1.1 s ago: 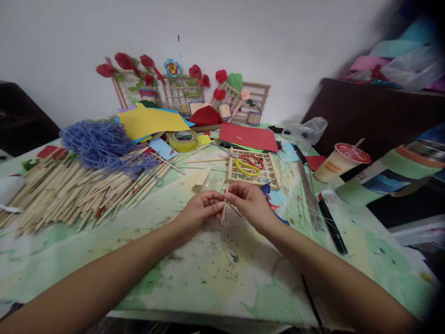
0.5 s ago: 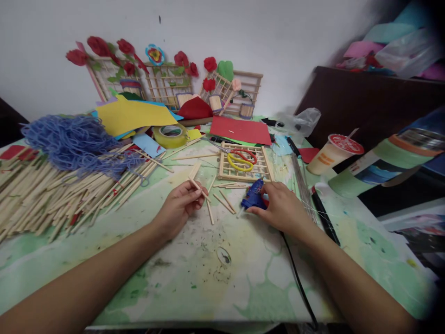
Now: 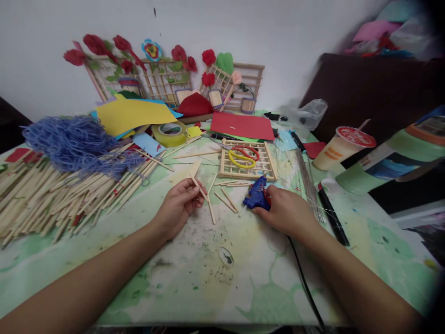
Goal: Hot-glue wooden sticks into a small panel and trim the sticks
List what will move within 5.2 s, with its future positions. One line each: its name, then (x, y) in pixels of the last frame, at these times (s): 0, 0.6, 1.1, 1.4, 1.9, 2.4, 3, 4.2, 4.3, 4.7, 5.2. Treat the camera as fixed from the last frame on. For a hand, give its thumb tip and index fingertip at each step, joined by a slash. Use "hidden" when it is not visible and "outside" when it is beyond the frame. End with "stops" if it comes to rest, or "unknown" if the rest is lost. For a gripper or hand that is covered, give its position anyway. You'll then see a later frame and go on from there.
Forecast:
blue hot glue gun: (257, 195) (260, 198) (244, 218) (243, 220) (241, 220) (243, 219) (241, 223) (252, 213) (265, 194) (239, 213) (236, 219)
short wooden stick: (201, 189) (200, 189) (208, 206) (209, 207) (208, 205) (209, 207) (206, 201) (199, 191) (199, 192) (204, 202) (206, 205)
left hand: (203, 188)/(202, 187) (205, 188)/(201, 191) (208, 193)/(207, 183) (209, 194)/(209, 187) (209, 194)/(209, 187) (211, 197)/(211, 190) (205, 190)/(204, 182) (197, 182)/(196, 174) (198, 182)/(196, 174) (202, 186)/(203, 182) (205, 190)/(205, 186)
right hand: (256, 208)/(268, 201) (255, 210)/(255, 210) (246, 231)/(246, 234) (242, 230)/(249, 237) (240, 231)/(242, 238) (241, 230)/(245, 239) (238, 236)/(250, 243) (244, 221)/(255, 226) (252, 201)/(265, 204) (239, 233)/(246, 227) (236, 234)/(247, 234)

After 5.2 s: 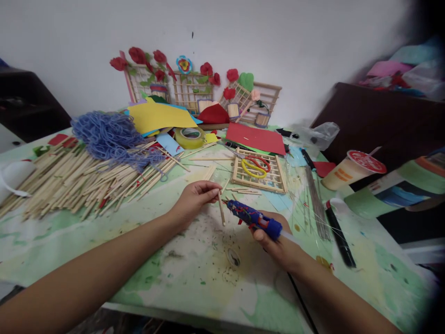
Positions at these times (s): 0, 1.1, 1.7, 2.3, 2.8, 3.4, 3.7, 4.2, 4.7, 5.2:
blue hot glue gun: (254, 219) (254, 219) (253, 223) (270, 197) (275, 195) (298, 206) stops
small panel of glued wooden sticks: (209, 173) (209, 173) (209, 173) (209, 173) (209, 173) (209, 173) (209, 173) (210, 178) (233, 185) (234, 185)
short wooden stick: (221, 206) (221, 205) (218, 199) (212, 190) (221, 201) (222, 202) (237, 181) (259, 168) (251, 174) (244, 181)
left hand: (222, 191)/(222, 188) (221, 190)/(221, 187) (217, 185)/(217, 183) (209, 176)/(208, 173) (217, 185)/(216, 182) (222, 191)/(221, 190) (209, 166)/(210, 164) (219, 169)/(217, 171) (237, 168)/(234, 171) (240, 168)/(238, 171)
right hand: (253, 233)/(258, 237) (251, 230)/(261, 238) (249, 233)/(255, 240) (262, 204)/(273, 209) (276, 199)/(287, 195) (219, 195)/(222, 198) (234, 174)/(237, 173) (258, 153)/(260, 151) (249, 156)/(249, 154) (238, 164)/(242, 162)

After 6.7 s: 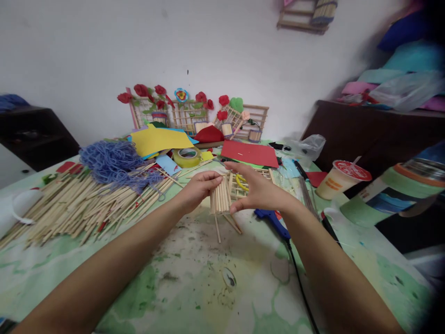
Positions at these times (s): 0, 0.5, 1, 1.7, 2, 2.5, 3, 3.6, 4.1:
small panel of glued wooden sticks: (220, 196) (217, 195) (215, 192) (215, 190) (215, 191) (216, 186) (218, 184) stops
left hand: (227, 180)/(224, 181) (224, 177)/(225, 178) (224, 174)/(221, 180) (221, 171)/(221, 177) (222, 173)/(223, 176) (218, 169)/(217, 173) (216, 169)/(215, 172) (215, 168)/(214, 161) (224, 180)/(225, 171)
right hand: (228, 213)/(224, 165) (226, 210)/(221, 168) (220, 210)/(218, 171) (219, 208)/(216, 169) (218, 209)/(217, 167) (225, 211)/(227, 161) (227, 200)/(225, 169) (223, 200)/(225, 172) (219, 203)/(225, 158)

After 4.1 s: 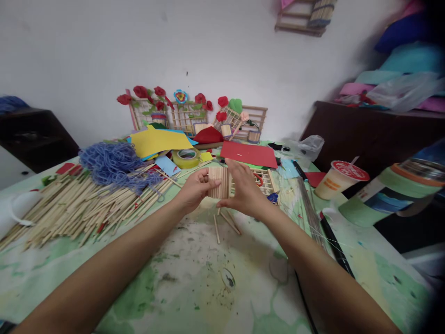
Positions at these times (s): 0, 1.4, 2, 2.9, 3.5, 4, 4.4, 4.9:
small panel of glued wooden sticks: (218, 182) (221, 179) (226, 188) (224, 186) (218, 182) (215, 178) (213, 187) (217, 192)
left hand: (223, 181)/(223, 172) (225, 186)/(225, 173) (225, 182)/(228, 182) (222, 183)/(228, 176) (217, 179)/(225, 173) (212, 176)/(224, 171) (197, 168)/(229, 177) (205, 175)/(225, 183)
right hand: (218, 204)/(223, 159) (220, 199)/(226, 161) (232, 176)/(233, 180) (235, 169)/(232, 181) (233, 175)/(236, 186) (219, 189)/(218, 190) (224, 185)/(225, 172) (221, 192)/(217, 187)

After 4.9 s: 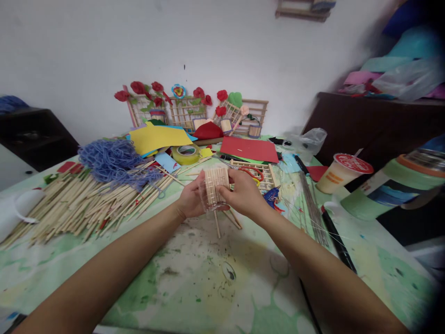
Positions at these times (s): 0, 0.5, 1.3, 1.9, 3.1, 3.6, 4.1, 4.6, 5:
blue hot glue gun: (272, 198) (272, 198) (272, 198) (272, 198) (272, 198) (272, 198) (269, 207) (276, 201) (274, 210)
small panel of glued wooden sticks: (216, 187) (217, 185) (214, 175) (204, 174) (202, 185) stops
short wooden stick: (232, 220) (232, 220) (232, 220) (232, 220) (232, 220) (232, 220) (231, 216) (229, 198) (235, 213)
left hand: (204, 170)/(225, 178) (206, 169)/(227, 176) (206, 166)/(214, 171) (212, 172)/(208, 171) (206, 176)/(203, 173) (225, 203)/(228, 202) (224, 211)/(222, 214) (220, 187)/(217, 190) (233, 198)/(230, 204)
right hand: (220, 187)/(217, 182) (221, 183)/(217, 180) (224, 181)/(223, 186) (258, 151)/(260, 168) (236, 167)/(244, 181) (261, 186)/(267, 193) (267, 219)/(277, 207) (275, 209)/(276, 208) (278, 228)/(265, 221)

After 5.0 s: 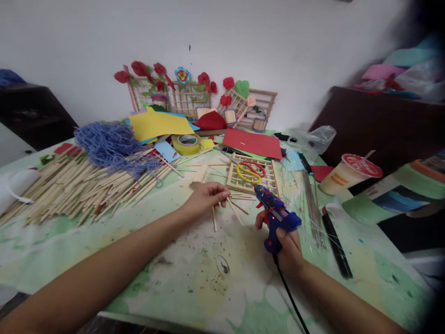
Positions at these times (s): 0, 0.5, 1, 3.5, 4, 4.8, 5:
blue hot glue gun: (277, 211) (253, 210) (252, 208) (246, 218) (245, 219) stops
short wooden stick: (233, 209) (228, 213) (228, 212) (215, 198) (212, 194) (208, 189) (207, 188)
left hand: (232, 193)/(229, 199) (233, 201)/(229, 200) (229, 197)/(230, 198) (217, 183)/(218, 183) (213, 179)/(214, 179) (207, 174)/(208, 174) (205, 172)/(207, 172)
right hand: (277, 227)/(264, 219) (233, 219)/(240, 219) (236, 219)/(241, 216) (244, 230)/(247, 243) (240, 232)/(247, 243) (238, 231)/(247, 243) (237, 233)/(246, 243)

